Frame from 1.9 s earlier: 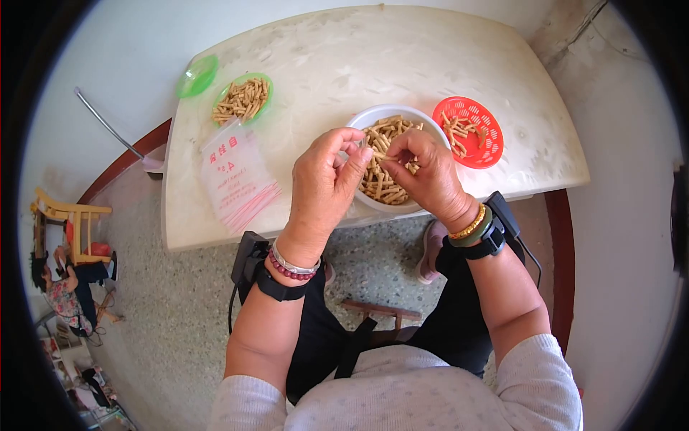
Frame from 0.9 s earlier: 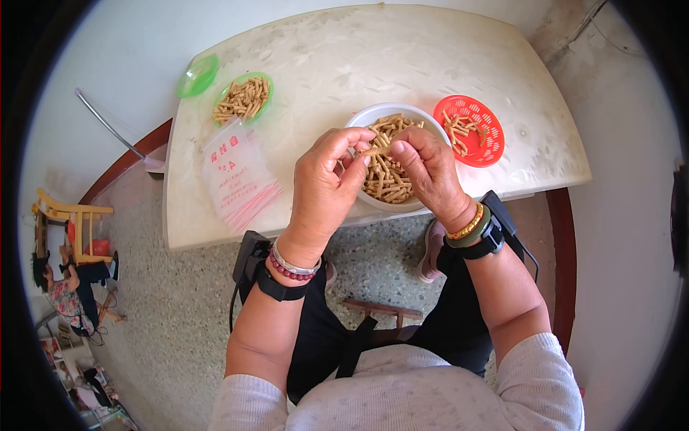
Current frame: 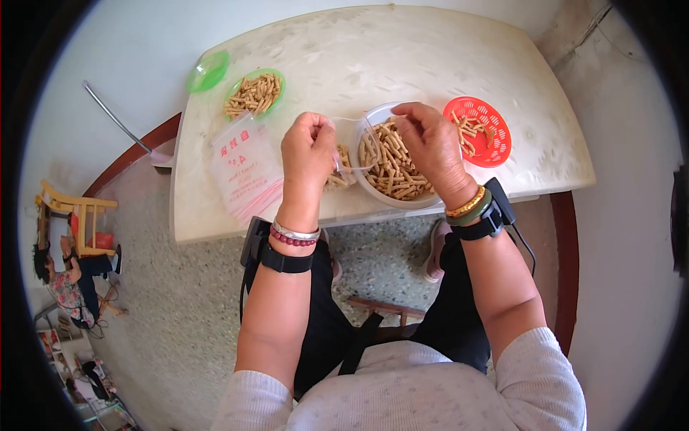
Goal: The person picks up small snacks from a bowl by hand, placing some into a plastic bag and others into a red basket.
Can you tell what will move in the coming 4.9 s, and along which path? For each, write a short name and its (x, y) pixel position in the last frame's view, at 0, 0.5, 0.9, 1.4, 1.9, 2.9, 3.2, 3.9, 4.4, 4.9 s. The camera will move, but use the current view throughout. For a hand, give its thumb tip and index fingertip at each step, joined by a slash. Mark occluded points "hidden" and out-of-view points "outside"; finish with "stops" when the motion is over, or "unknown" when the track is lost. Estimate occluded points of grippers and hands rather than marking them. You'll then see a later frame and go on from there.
clear zip bag of snack sticks: (347, 157) (349, 160) (351, 162) (371, 141) (361, 167) (357, 168) (356, 169) (349, 159) (341, 160) (348, 164)
left hand: (333, 127)/(333, 129) (334, 137)/(331, 133) (336, 137)/(325, 118) (370, 138)/(372, 118) (347, 131)/(348, 112) (384, 149)/(376, 147) (355, 154)/(337, 134) (325, 136)/(325, 134) (321, 128)/(322, 124) (333, 145)/(328, 121)
right hand: (398, 124)/(396, 114) (404, 137)/(407, 137) (393, 142)/(398, 133) (421, 143)/(424, 143) (396, 161)/(398, 154) (415, 139)/(406, 128) (408, 133)/(405, 128) (403, 133)/(401, 131) (384, 150)/(388, 142) (395, 144)/(398, 142)

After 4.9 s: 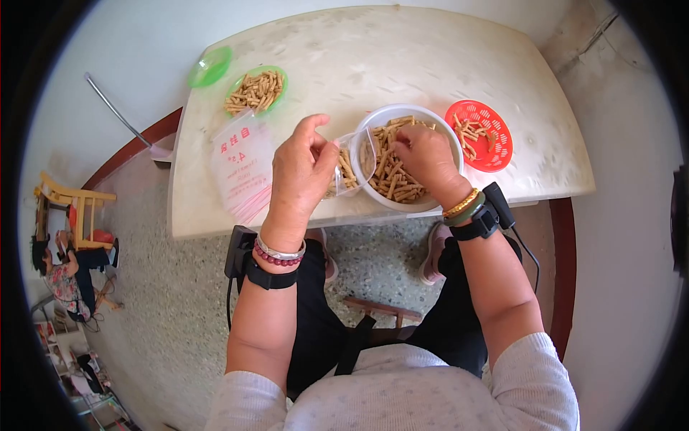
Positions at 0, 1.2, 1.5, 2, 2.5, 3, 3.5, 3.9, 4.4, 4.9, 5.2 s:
tan snack stick: hidden (390, 141) (372, 150) hidden hidden hidden hidden hidden hidden hidden hidden
tan snack stick: hidden hidden hidden hidden hidden (398, 146) (406, 146) (400, 144) (361, 164) hidden hidden
left hand: (335, 146)/(330, 122) (372, 140)/(363, 135) (344, 153)/(334, 139) (341, 148)/(337, 143) (342, 148)/(339, 135) (380, 145)/(382, 132) (388, 150)/(382, 146) (383, 147)/(376, 136) (344, 149)/(339, 137) (342, 135)/(344, 117) (326, 127)/(326, 110)
right hand: (396, 146)/(400, 145) (403, 148)/(408, 141) (388, 152)/(395, 146) (414, 129)/(412, 127) (403, 156)/(402, 157) (413, 149)/(416, 143) (416, 150)/(417, 141) (416, 144)/(415, 136) (375, 160)/(374, 152) (422, 148)/(421, 146) (399, 158)/(391, 152)

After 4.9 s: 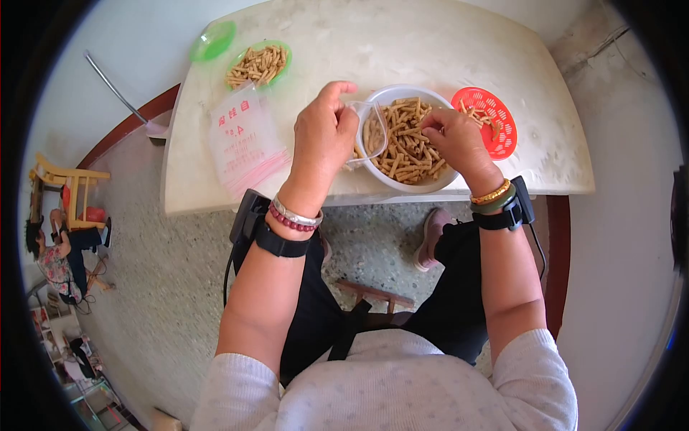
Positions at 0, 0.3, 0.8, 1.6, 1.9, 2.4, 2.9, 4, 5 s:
clear zip bag of snack sticks: (365, 136) (346, 137) (353, 143) (366, 144) (371, 145) hidden hidden hidden hidden
tan snack stick: hidden hidden hidden (398, 123) (396, 111) (404, 113) (412, 117) (414, 116) hidden
left hand: (347, 109)/(351, 90) (332, 99)/(333, 82) (340, 106)/(337, 80) (386, 121)/(389, 116) (375, 107)/(374, 102) (391, 112)/(389, 107) (402, 123)/(401, 114) (388, 116)/(387, 111) (343, 118)/(342, 104)
right hand: (428, 128)/(427, 127) (403, 138)/(396, 131) (399, 136)/(400, 131) (410, 133)/(411, 125) (412, 124)/(414, 111) (421, 110)/(417, 114) (432, 103)/(425, 118) (430, 103)/(427, 102) (389, 111)/(380, 98)

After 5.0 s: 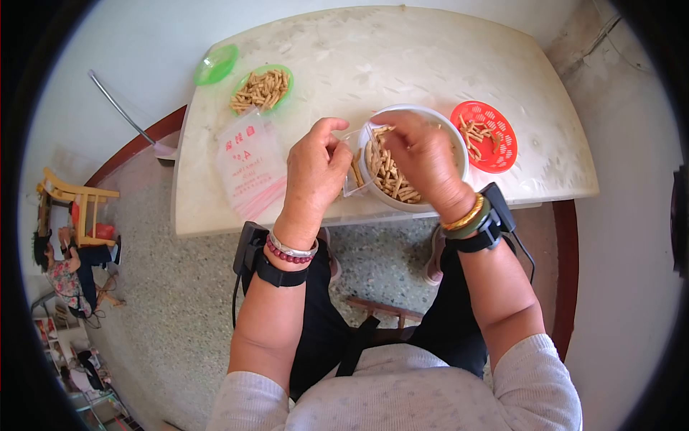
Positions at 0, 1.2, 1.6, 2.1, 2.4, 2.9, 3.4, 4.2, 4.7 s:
clear zip bag of snack sticks: hidden hidden hidden (372, 177) (363, 170) (361, 165) (343, 155) (347, 147) (354, 134)
tan snack stick: hidden (400, 143) (409, 147) (407, 139) (387, 152) hidden hidden hidden hidden
left hand: (344, 143)/(343, 130) (381, 146)/(387, 133) (391, 141)/(383, 137) (380, 137)/(369, 119) (347, 164)/(346, 143) (349, 143)/(345, 137) (326, 135)/(324, 121) (338, 135)/(328, 123) (359, 147)/(349, 125)
right hand: (387, 135)/(378, 124) (409, 151)/(415, 142) (410, 155)/(416, 143) (416, 145)/(419, 138) (404, 152)/(403, 142) (385, 143)/(396, 137) (365, 127)/(369, 126) (399, 119)/(401, 113) (405, 164)/(406, 159)

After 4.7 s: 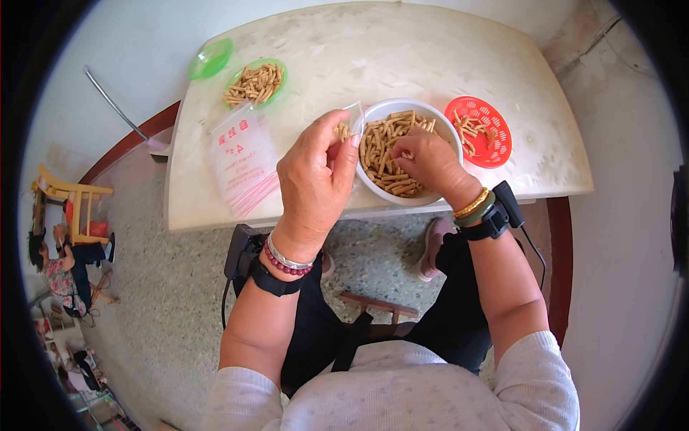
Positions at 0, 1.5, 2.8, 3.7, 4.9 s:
tan snack stick: hidden (407, 135) (411, 135) (498, 129) hidden
left hand: (353, 139)/(343, 117) (397, 147)/(392, 154) (401, 147)/(403, 156) (389, 154)/(394, 152) (405, 175)/(401, 161)
right hand: (399, 158)/(400, 153) (417, 141)/(409, 127) (408, 148)/(396, 141) (498, 129)/(501, 124) (424, 143)/(412, 133)

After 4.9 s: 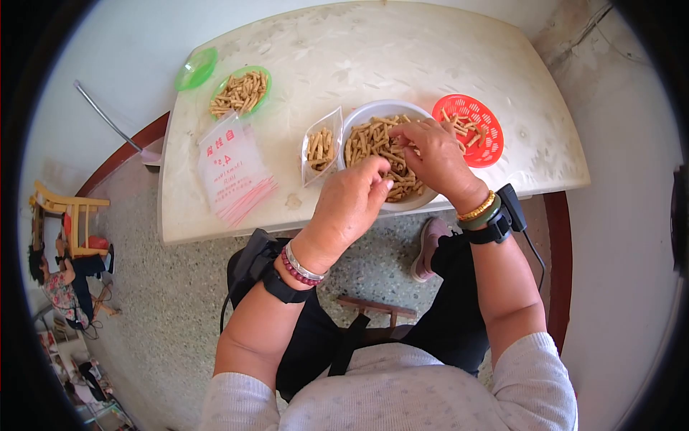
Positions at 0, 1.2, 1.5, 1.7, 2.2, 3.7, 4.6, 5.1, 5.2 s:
left hand: (389, 181)/(385, 167) (383, 161)/(392, 165) (386, 163)/(391, 166) (375, 154)/(380, 152) (377, 156)/(381, 150) (400, 194)/(405, 188) (412, 226)/(412, 217) (384, 157)/(387, 155) (375, 146)/(377, 144)
right hand: (409, 147)/(397, 137) (393, 157)/(396, 151) (397, 151)/(406, 148) (398, 155)/(409, 150) (394, 163)/(405, 155) (508, 120)/(505, 121) (417, 153)/(417, 148) (400, 148)/(407, 139) (398, 154)/(408, 146)

